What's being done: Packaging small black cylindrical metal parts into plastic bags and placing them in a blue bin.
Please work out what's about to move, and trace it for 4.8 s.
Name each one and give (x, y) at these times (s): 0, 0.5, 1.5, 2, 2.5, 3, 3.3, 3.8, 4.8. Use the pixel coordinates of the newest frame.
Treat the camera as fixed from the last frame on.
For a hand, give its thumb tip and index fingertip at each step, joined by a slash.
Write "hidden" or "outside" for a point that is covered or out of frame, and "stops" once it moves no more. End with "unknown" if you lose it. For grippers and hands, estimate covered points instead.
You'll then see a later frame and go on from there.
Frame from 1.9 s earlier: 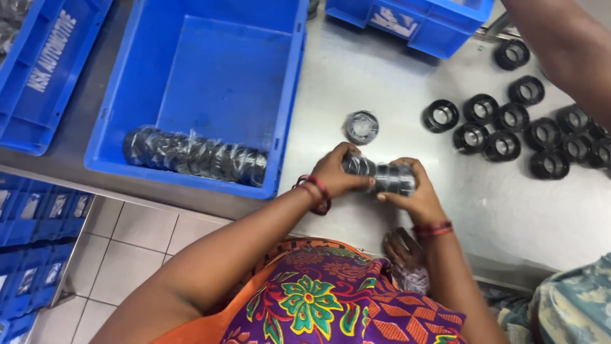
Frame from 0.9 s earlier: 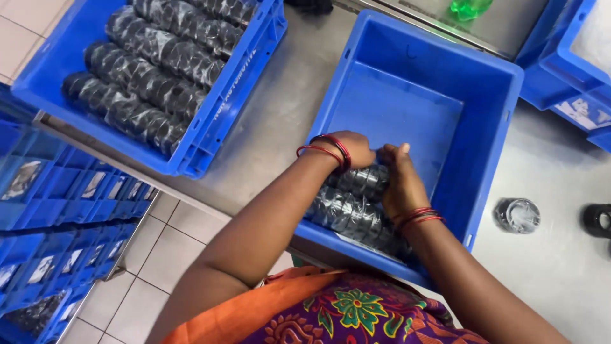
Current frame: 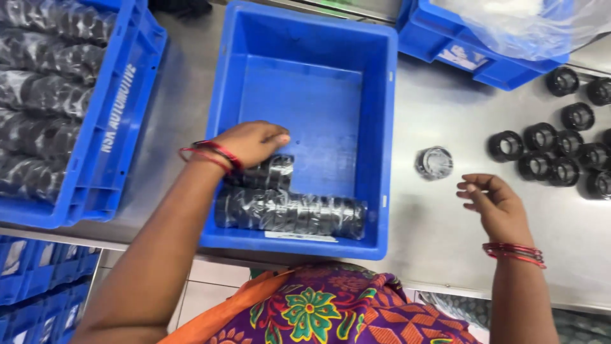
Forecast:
stack of plastic-wrapped black rings: (262, 172) (175, 176) stops
stack of small plastic bags: hidden hidden hidden hidden (542, 10) (437, 204) (443, 231) (442, 241) (438, 241)
left hand: (292, 144)/(289, 135) (290, 157)/(287, 130) (393, 146)/(396, 127) (386, 143)/(389, 126) (423, 175)/(422, 149) (422, 189)/(422, 179) (431, 214)/(434, 208) (441, 184)/(426, 190) (437, 175)/(437, 197)
right hand: (473, 187)/(468, 179) (464, 174)/(456, 163) outside outside (516, 23)/(526, 13) (448, 260)/(453, 250) (519, 236)/(499, 217) (458, 208)/(459, 206) (486, 195)/(460, 198)

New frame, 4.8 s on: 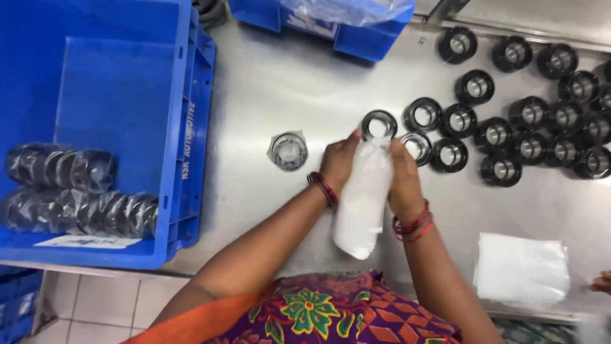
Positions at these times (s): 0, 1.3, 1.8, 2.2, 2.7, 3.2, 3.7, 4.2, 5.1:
stack of small plastic bags: (364, 198) (368, 202) (294, 196) (306, 185) (306, 192) stops
black metal ring: (379, 126) (379, 126) (379, 126) (381, 127) (395, 210) (382, 210) (382, 187) (392, 184) (356, 144)
left hand: (359, 135)/(365, 157) (369, 140)/(375, 158) (360, 178)/(345, 173) (339, 172)/(336, 154) (363, 203)/(360, 196) (368, 200)/(369, 196) (400, 186)/(401, 180) (384, 203)/(384, 196) (354, 216)/(366, 214)
right hand: (400, 146)/(380, 154) (382, 157)/(381, 170) (394, 197)/(393, 193) (379, 151)/(376, 106) (386, 231)/(389, 192) (393, 218)/(394, 192) (366, 200)/(386, 162) (384, 185)/(387, 172) (407, 168)/(436, 140)

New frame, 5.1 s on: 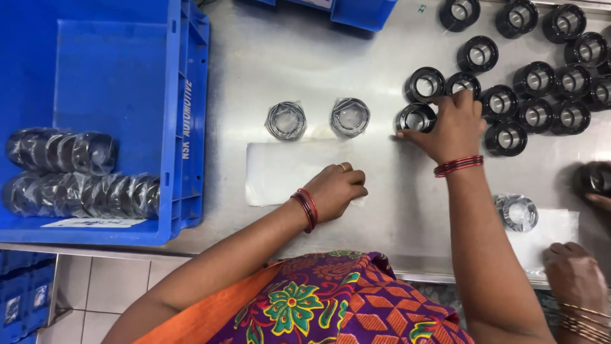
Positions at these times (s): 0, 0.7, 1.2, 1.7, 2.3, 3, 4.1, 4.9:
black metal ring: (416, 119) (396, 191) (381, 166) (385, 138) (400, 142) (335, 111) (349, 114) (349, 114)
black metal ring: (425, 85) (425, 85) (425, 85) (425, 85) (425, 85) (425, 85) (390, 163) (350, 172)
left hand: (349, 193)/(361, 191) (361, 177)/(362, 174) (385, 156)/(380, 155) (397, 118)/(397, 119) (411, 149)/(399, 143) (325, 188)/(334, 184) (351, 174)/(350, 172) (327, 156)/(325, 155)
right hand: (403, 138)/(433, 104) (395, 206)/(407, 173) (380, 200)/(386, 156) (400, 155)/(418, 155) (394, 136)/(401, 128) (359, 122)/(352, 104) (396, 176)/(389, 135) (364, 174)/(367, 154)

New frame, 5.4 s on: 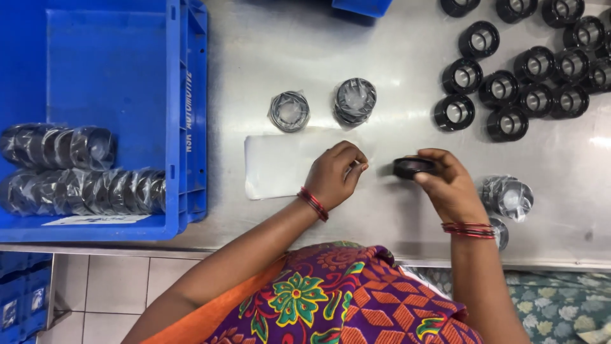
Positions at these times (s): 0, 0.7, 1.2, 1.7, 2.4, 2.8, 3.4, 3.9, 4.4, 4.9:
black metal ring: (414, 168) (372, 172) (378, 166) (393, 151) (462, 147) (410, 122) (354, 90) stops
black metal ring: (454, 113) (454, 113) (454, 113) (454, 113) (454, 113) (454, 113) (454, 113) (442, 115) (381, 174) (357, 167)
left hand: (362, 166)/(360, 163) (361, 164)/(360, 162) (375, 152)/(372, 152) (382, 121)/(381, 122) (480, 108)/(471, 99) (398, 148)/(394, 139) (322, 152)/(327, 143) (360, 175)/(358, 174) (359, 166)/(359, 161) (349, 159)/(349, 154)
right hand: (411, 182)/(415, 156) (380, 184)/(384, 161) (375, 185)/(398, 148) (421, 158)/(425, 159) (468, 179)/(475, 101) (407, 122)/(409, 115) (376, 104)/(374, 89) (425, 126)/(460, 102) (391, 186)/(387, 154) (373, 177)/(373, 164)

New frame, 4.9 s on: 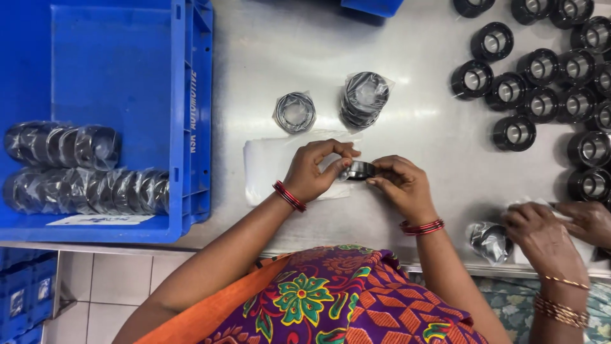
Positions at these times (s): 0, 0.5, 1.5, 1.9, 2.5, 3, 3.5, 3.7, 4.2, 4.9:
black metal ring: (358, 171) (413, 148) (413, 146) (387, 183) (381, 163) (379, 143) (400, 125) (411, 136) (385, 167) (368, 93)
left hand: (350, 163)/(350, 158) (347, 158)/(345, 156) (364, 169)/(363, 165) (369, 174)/(370, 169) (377, 158)/(375, 151) (373, 132)/(367, 139) (412, 103)/(408, 100) (438, 112)/(432, 108) (370, 180)/(369, 172) (266, 185)/(227, 155)
right hand: (375, 181)/(375, 168) (421, 154)/(428, 147) (396, 167)/(424, 130) (387, 186)/(395, 153) (374, 175)/(384, 154) (392, 153)/(397, 150) (460, 148)/(465, 153) (421, 162)/(442, 130) (383, 164)/(380, 159) (331, 154)/(319, 130)

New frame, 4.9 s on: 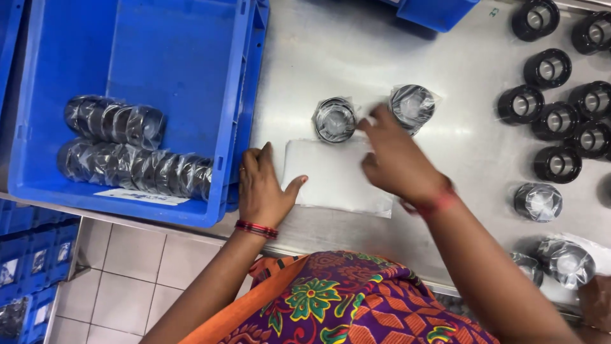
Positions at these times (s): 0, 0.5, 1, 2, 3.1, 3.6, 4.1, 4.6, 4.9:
stack of small plastic bags: (336, 177) (353, 177) (356, 181) (412, 183) (423, 190) (337, 184) stops
black metal ring: (521, 104) (521, 104) (521, 104) (521, 104) (521, 104) (521, 104) (480, 128) (465, 228) (475, 238)
left hand: (302, 177)/(269, 143) (326, 188)/(304, 145) (334, 186)/(322, 139) (413, 156)/(393, 143) (421, 123)/(427, 140) (397, 172)/(377, 162) (386, 205)/(390, 198) (407, 210)/(403, 204) (406, 204)/(408, 202)
right hand: (373, 155)/(363, 129) (375, 187)/(402, 150) (375, 186)/(387, 154) (441, 158)/(437, 159) (427, 136)/(425, 145) (484, 129)/(518, 118) (448, 135)/(484, 118) (429, 233)/(465, 205) (453, 245)/(468, 204)

